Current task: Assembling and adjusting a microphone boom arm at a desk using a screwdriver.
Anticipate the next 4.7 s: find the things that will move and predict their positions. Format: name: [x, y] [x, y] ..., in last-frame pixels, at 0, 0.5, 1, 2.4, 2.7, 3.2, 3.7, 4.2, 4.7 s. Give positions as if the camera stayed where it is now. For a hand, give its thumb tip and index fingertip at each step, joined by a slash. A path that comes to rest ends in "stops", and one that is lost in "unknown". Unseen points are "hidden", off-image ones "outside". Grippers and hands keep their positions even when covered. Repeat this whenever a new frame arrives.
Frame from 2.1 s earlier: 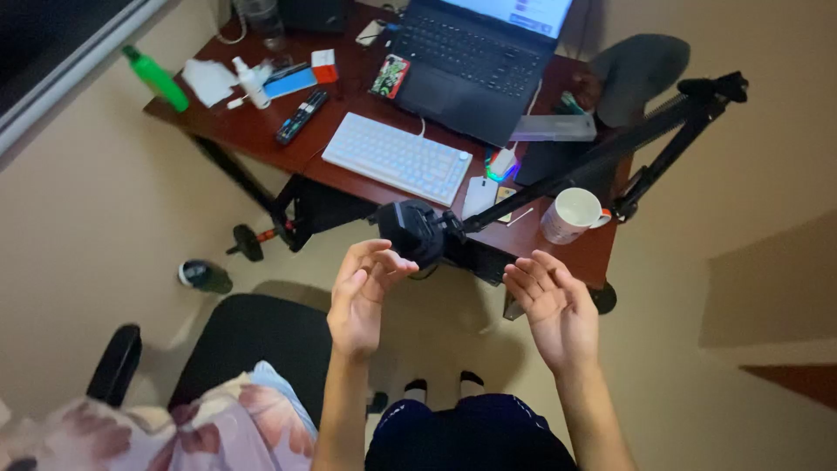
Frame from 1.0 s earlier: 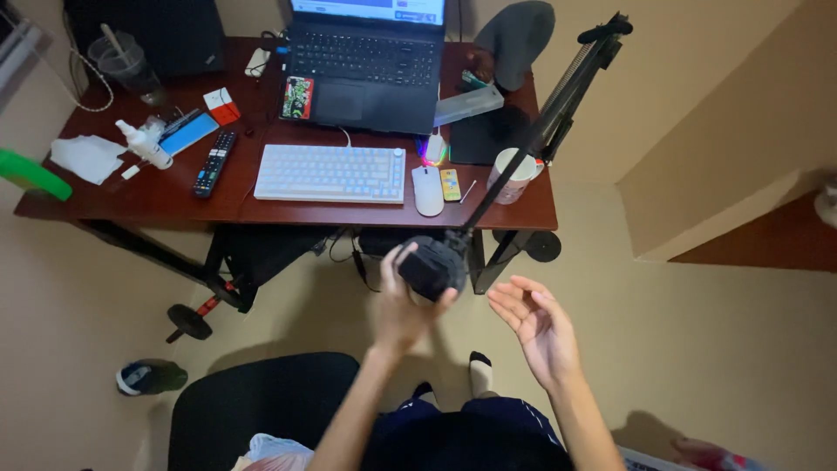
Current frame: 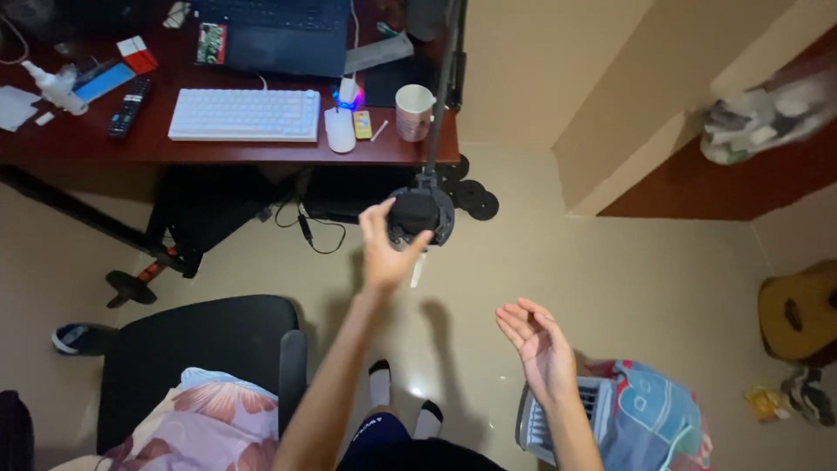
black microphone: [415, 213] [425, 218] [433, 224] [417, 228] [418, 230] [427, 230] [414, 162] [411, 185] [413, 188]
black boom arm with shock mount: [445, 79] [450, 70] [458, 82] [452, 76] [454, 77] [456, 88] [461, 54] [458, 60] [500, 51]
left hand: [429, 235]/[392, 199] [435, 265]/[429, 221] [449, 248]/[446, 224] [439, 254]/[423, 237] [441, 257]/[429, 231] [451, 258]/[436, 236] [456, 199]/[418, 159] [454, 222]/[415, 179] [454, 224]/[430, 187]
right hand: [541, 316]/[521, 302] [563, 301]/[544, 289] [530, 243]/[515, 236] [466, 27]/[474, 5] [463, 36]/[475, 9] [464, 43]/[472, 14] [474, 44]/[480, 20] [468, 54]/[483, 26] [497, 166]/[496, 148]

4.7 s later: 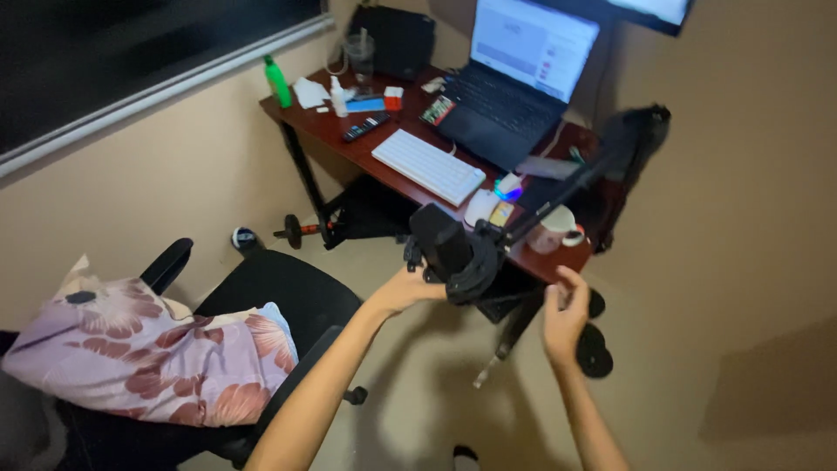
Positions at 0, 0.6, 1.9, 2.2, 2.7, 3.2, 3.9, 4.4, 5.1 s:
black microphone: [445, 245] [441, 254] [444, 267] [442, 281] [434, 278] [434, 227] [416, 258] [422, 248] [422, 248]
black boom arm with shock mount: [582, 179] [578, 177] [578, 183] [578, 190] [571, 189] [565, 172] [552, 186] [562, 179] [562, 179]
black microphone cable: hidden hidden hidden hidden hidden [521, 337] [531, 324] [535, 360] [706, 387]
left hand: [453, 293]/[461, 254] [434, 299]/[440, 252] [431, 340]/[437, 283] [443, 342]/[447, 288] [465, 311]/[445, 276] [457, 283]/[423, 239] [451, 307]/[416, 264] [486, 342]/[478, 311] [610, 375]/[607, 362]
right hand: [553, 287]/[562, 270] [457, 315]/[480, 292] [458, 312]/[460, 293] [444, 315]/[454, 290] [455, 336]/[463, 321] [507, 347]/[509, 344] [539, 360]/[547, 349] [557, 400]/[571, 389] [654, 438]/[663, 438]

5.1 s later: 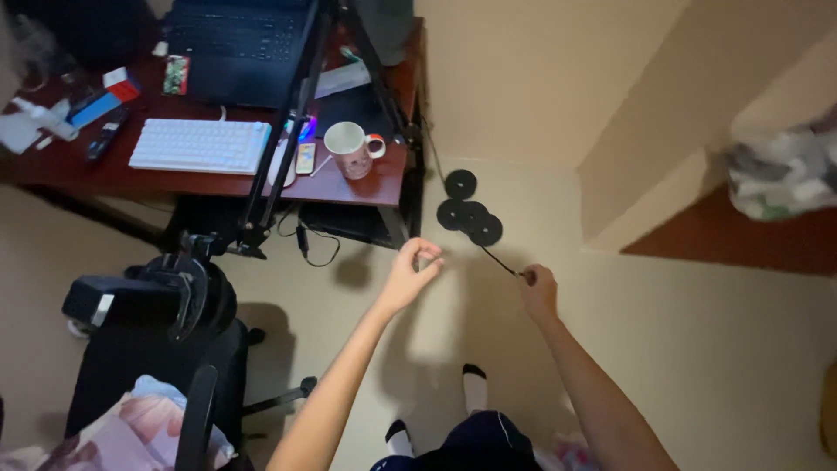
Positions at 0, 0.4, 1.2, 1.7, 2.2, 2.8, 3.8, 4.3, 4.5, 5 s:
black microphone: [131, 302] [131, 302] [131, 302] [131, 302] [131, 302] [131, 302] outside outside outside outside
black boom arm with shock mount: [298, 98] [298, 98] [298, 98] [298, 98] [298, 98] [298, 98] [243, 104] [209, 172] stops
black microphone cable: [481, 246] [494, 250] [423, 273] stops
left hand: [442, 263]/[436, 253] [421, 264]/[418, 256] [403, 270]/[404, 264] [311, 312]/[308, 306] [194, 331]/[191, 324] [94, 319]/[46, 297] [183, 309]/[72, 291] [92, 383]/outside outside outside
right hand: [519, 275]/[526, 271] [518, 276]/[523, 273] [524, 284]/[526, 283] [381, 286]/[377, 280] [261, 286]/[254, 281] [171, 290]/[161, 272] outside outside outside outside

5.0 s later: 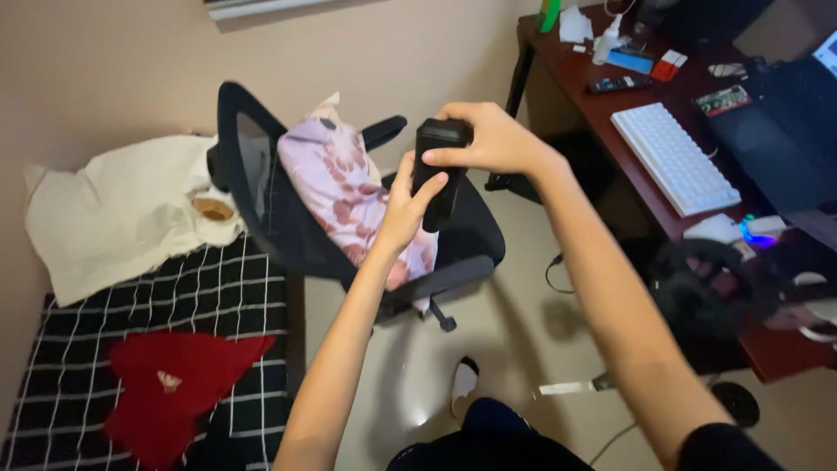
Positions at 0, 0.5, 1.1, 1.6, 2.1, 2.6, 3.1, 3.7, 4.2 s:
black microphone: [441, 167] [532, 78] [694, 86] [675, 54] [635, 87] [632, 91] [638, 74] [658, 21] hidden
small black twist tie: hidden hidden hidden hidden hidden hidden hidden [710, 150] [581, 234]
left hand: [442, 176]/[435, 151] [535, 86]/[532, 70] [689, 100]/[703, 93] [673, 61]/[677, 62] [636, 99]/[626, 97] [631, 109]/[621, 104] [633, 101]/[629, 87] [716, 104]/[719, 117] [623, 188]/[616, 201]
right hand: [431, 159]/[439, 134] [533, 57]/[542, 54] [753, 90]/[777, 87] [792, 113]/[801, 118] [705, 57]/[712, 60] [679, 75]/[674, 76] [676, 74]/[672, 75] [696, 153]/[702, 155] [573, 238]/[583, 247]

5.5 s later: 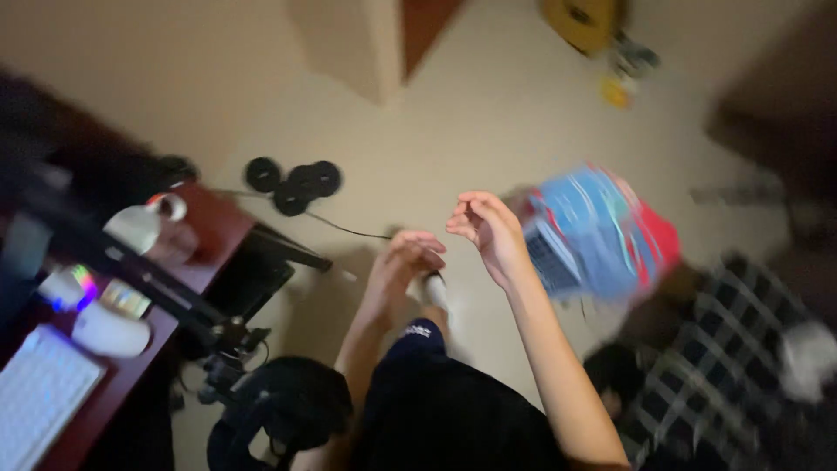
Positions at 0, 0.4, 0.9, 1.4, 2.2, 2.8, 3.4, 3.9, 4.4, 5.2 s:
translucent plastic case: outside outside outside outside outside outside [7, 261] outside [71, 118] [209, 153]
left hand: [414, 249]/[431, 238] [290, 207]/[298, 190] [210, 161]/[210, 148] [231, 123]/[216, 126] [203, 133]/[187, 133] [62, 102]/[54, 109] [32, 105]/[24, 117] [27, 99]/[19, 107] [109, 116]/[103, 124] [241, 192]/[200, 193]
right hand: [477, 205]/[463, 201] [359, 108]/[345, 112] [223, 73]/[215, 83] [196, 81]/[195, 95] [163, 74]/[162, 91] [29, 132]/[37, 149] [54, 245]/outside [36, 230]/outside [107, 100]/[58, 99] [242, 116]/[172, 132]

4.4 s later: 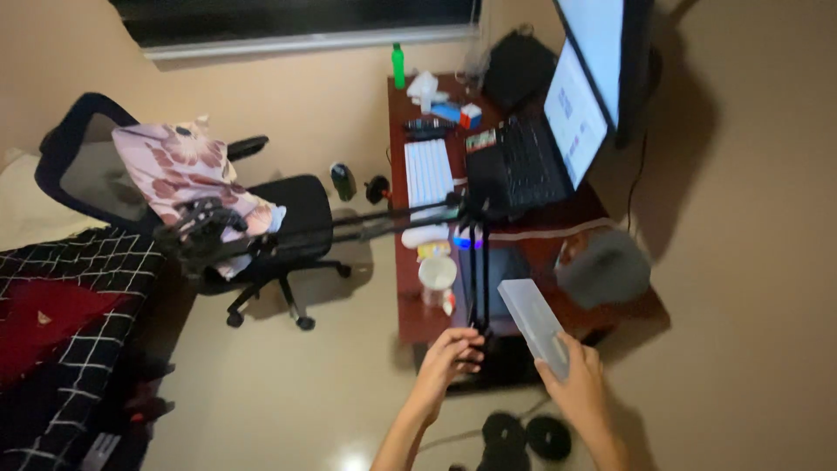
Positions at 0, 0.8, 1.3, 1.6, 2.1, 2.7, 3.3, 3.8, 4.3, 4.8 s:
translucent plastic case: [536, 327] [347, 371] [337, 381] [324, 383] [337, 388] [333, 376] [339, 377] [348, 381] [346, 388] [356, 383]
green and yellow screwdriver: hidden hidden hidden hidden [354, 411] [345, 406] [351, 410] [366, 419] [334, 383] [433, 360]
small black twist tie: hidden hidden hidden hidden hidden hidden hidden [339, 410] [308, 365] [322, 356]
left hand: [463, 342]/[474, 336] [321, 367]/[364, 347] [340, 396]/[364, 377] [328, 395]/[360, 372] [298, 406]/[351, 364] [309, 405]/[347, 369] [313, 401]/[351, 376] [319, 401]/[358, 372] [311, 404]/[357, 369] [322, 396]/[366, 369]
right hand: [539, 361]/[563, 331] [339, 419]/[376, 361] [321, 423]/[364, 363] [310, 419]/[353, 363] [366, 361]/[373, 370] [352, 416]/[367, 405] [350, 423]/[360, 395] [357, 426]/[361, 397] [323, 400]/[326, 374] [414, 360]/[421, 369]

